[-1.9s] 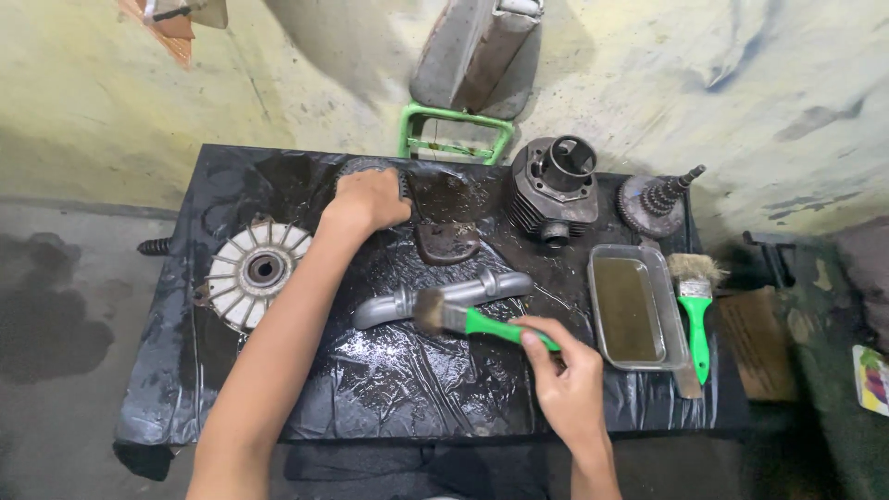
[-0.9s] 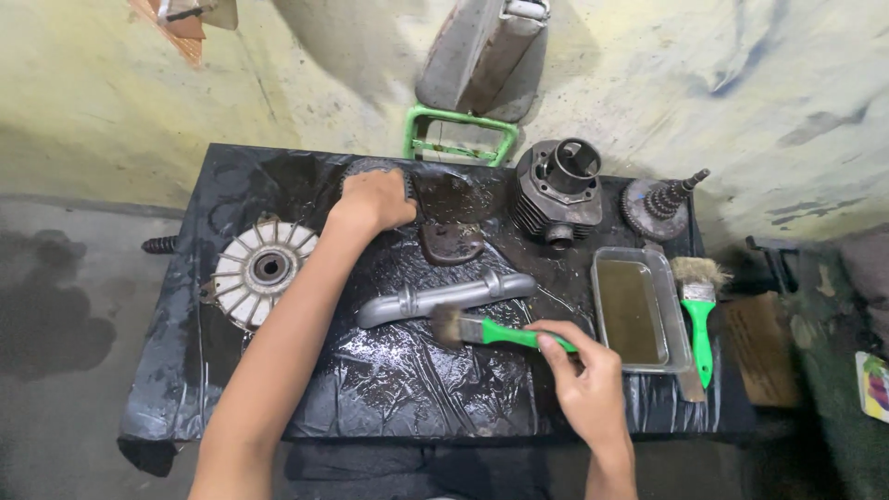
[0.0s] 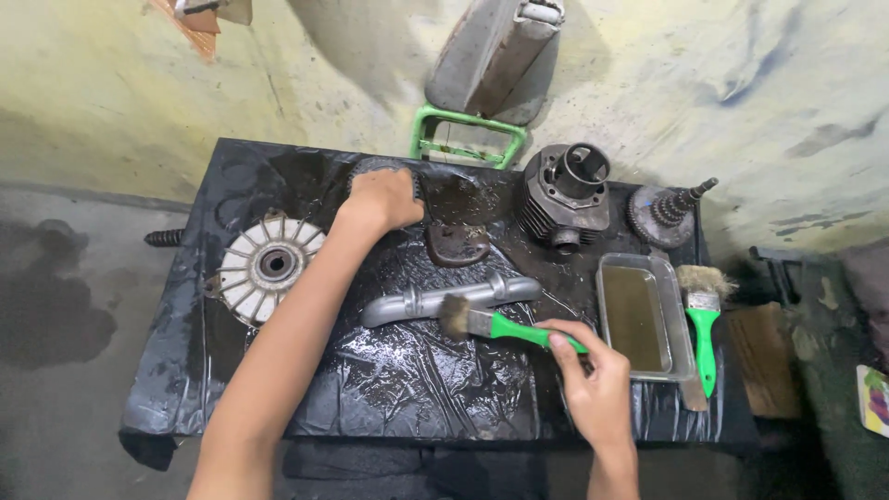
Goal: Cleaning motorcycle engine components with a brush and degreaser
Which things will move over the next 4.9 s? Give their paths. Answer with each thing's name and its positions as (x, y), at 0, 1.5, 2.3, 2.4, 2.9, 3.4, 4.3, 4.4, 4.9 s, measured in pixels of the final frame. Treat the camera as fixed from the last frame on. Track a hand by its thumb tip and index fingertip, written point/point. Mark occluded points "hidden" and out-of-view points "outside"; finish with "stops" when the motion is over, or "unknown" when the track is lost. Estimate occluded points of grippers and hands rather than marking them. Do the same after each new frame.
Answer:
green-handled paintbrush: (510, 329) (520, 311) (501, 318) (505, 331) (541, 322) (548, 309) (500, 312) (495, 325) (504, 325)
right hand: (554, 336)/(539, 331) (564, 328)/(550, 316) (544, 331)/(528, 321) (548, 338)/(532, 330) (586, 332)/(570, 326) (595, 324)/(577, 316) (543, 327)/(527, 316) (540, 333)/(521, 327) (548, 328)/(530, 324)

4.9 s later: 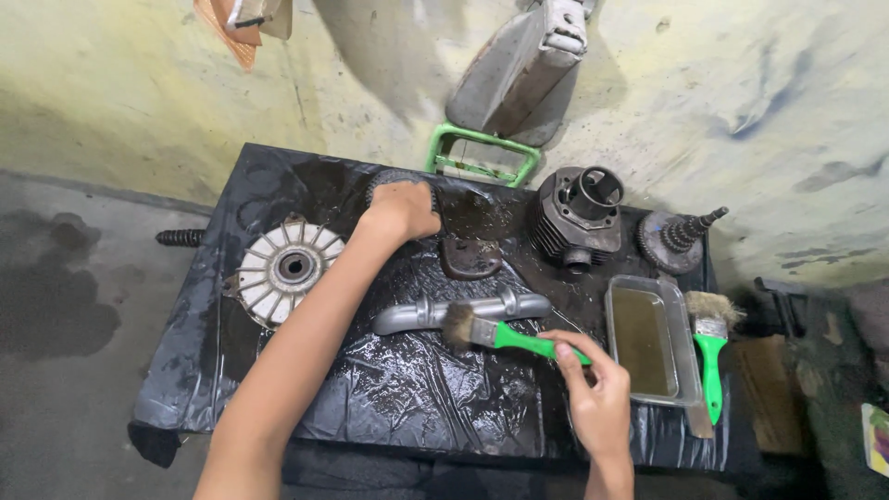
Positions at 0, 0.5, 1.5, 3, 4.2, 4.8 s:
green-handled paintbrush: (515, 339) (536, 321) (535, 346) (524, 343) (543, 314) (516, 332)
right hand: (560, 344)/(541, 340) (579, 335)/(563, 328) (579, 350)/(561, 345) (568, 347)/(551, 343) (588, 329)/(570, 321) (563, 339)/(544, 336)

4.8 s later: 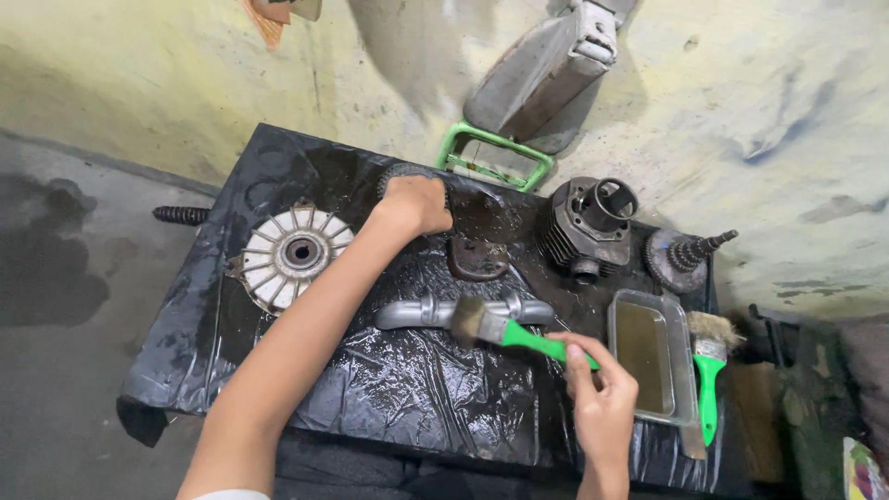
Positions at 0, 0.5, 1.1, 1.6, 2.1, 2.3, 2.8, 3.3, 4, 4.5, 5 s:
green-handled paintbrush: (522, 336) (545, 324) (505, 342) (513, 337) (472, 336) (473, 340) (448, 339) (492, 329) (506, 333) (543, 328) (579, 350)
right hand: (570, 347)/(550, 342) (589, 342)/(573, 331) (547, 365)/(534, 354) (559, 363)/(547, 354) (516, 360)/(505, 345) (518, 357)/(505, 345) (490, 359)/(482, 344) (526, 365)/(522, 345) (524, 375)/(526, 353) (561, 370)/(566, 351) (602, 392)/(604, 373)

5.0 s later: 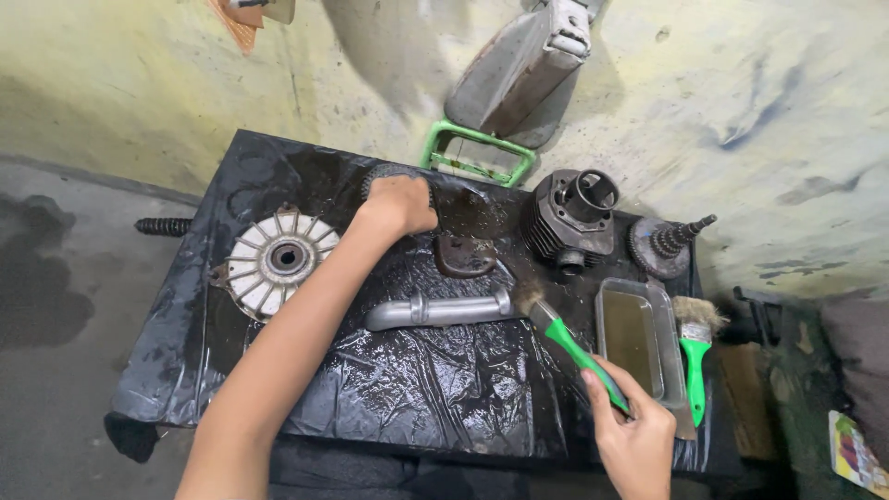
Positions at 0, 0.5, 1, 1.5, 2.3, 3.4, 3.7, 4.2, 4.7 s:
green-handled paintbrush: (565, 340) (570, 332) (579, 278) (583, 263) (594, 263) (592, 262) (587, 264) (581, 274) (576, 281)
right hand: (590, 380)/(591, 362) (596, 366)/(593, 351) (595, 253)/(591, 247) (601, 234)/(601, 232) (614, 233)/(608, 235) (617, 235)/(612, 232) (613, 236)/(608, 234) (604, 238)/(594, 243) (589, 245)/(582, 250)

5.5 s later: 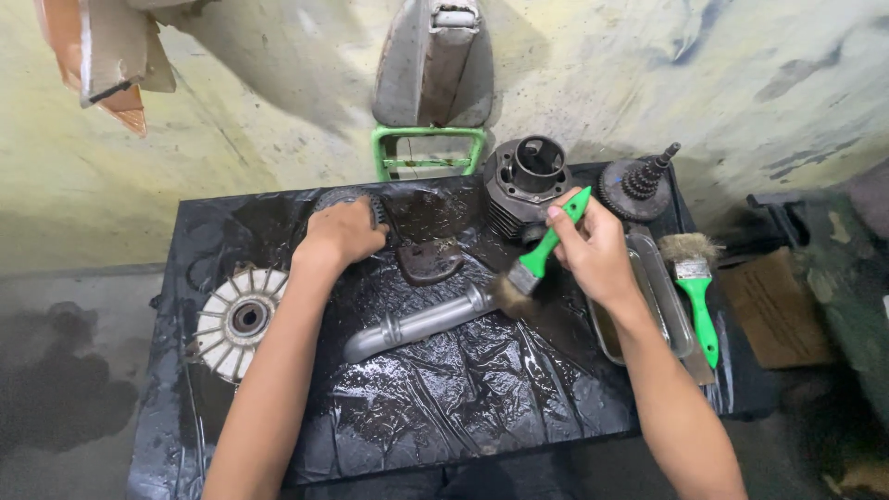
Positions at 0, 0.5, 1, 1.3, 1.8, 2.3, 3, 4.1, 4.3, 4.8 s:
right hand: (553, 209)/(547, 217) (550, 209)/(540, 216) (553, 210)/(544, 215) (551, 207)/(541, 218) (559, 205)/(549, 211) (574, 205)/(566, 208) (568, 208)/(562, 210) (551, 219)/(551, 223) (560, 211)/(553, 218) (563, 212)/(561, 217)

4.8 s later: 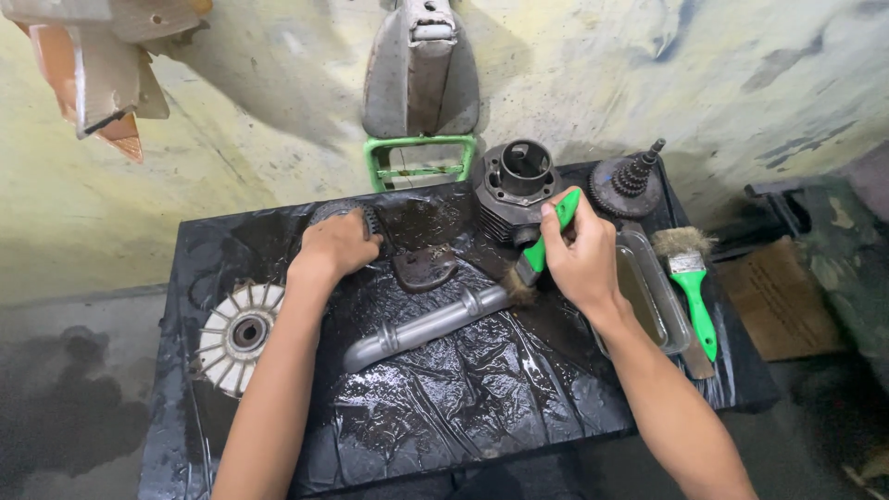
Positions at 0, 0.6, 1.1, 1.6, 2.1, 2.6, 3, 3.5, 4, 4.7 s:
right hand: (549, 211)/(547, 217) (543, 213)/(536, 218) (550, 210)/(548, 218) (549, 209)/(549, 217) (537, 219)/(542, 224) (544, 215)/(543, 219) (536, 216)/(540, 218) (536, 223)/(531, 228) (535, 220)/(542, 227) (548, 213)/(545, 220)

